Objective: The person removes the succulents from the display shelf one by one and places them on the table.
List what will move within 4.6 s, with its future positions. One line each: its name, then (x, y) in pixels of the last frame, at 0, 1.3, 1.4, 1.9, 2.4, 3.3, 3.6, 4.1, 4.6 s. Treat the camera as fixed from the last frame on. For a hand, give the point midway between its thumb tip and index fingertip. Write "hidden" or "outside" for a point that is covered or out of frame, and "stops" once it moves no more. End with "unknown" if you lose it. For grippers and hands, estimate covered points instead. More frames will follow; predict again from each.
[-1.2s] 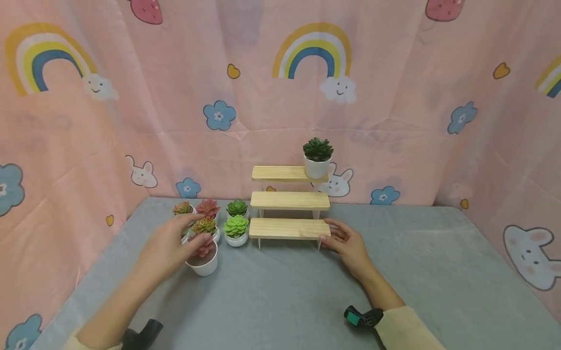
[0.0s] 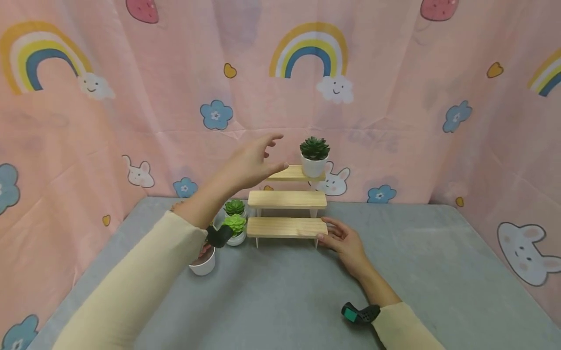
dark green succulent in a white pot: (314, 157) (315, 158) (315, 158) (313, 156) (306, 166) (246, 209) (237, 224) (240, 240) (241, 246)
left hand: (295, 150) (329, 152) (328, 153) (327, 152) (317, 161) (257, 207) (248, 220) (253, 238) (254, 245)

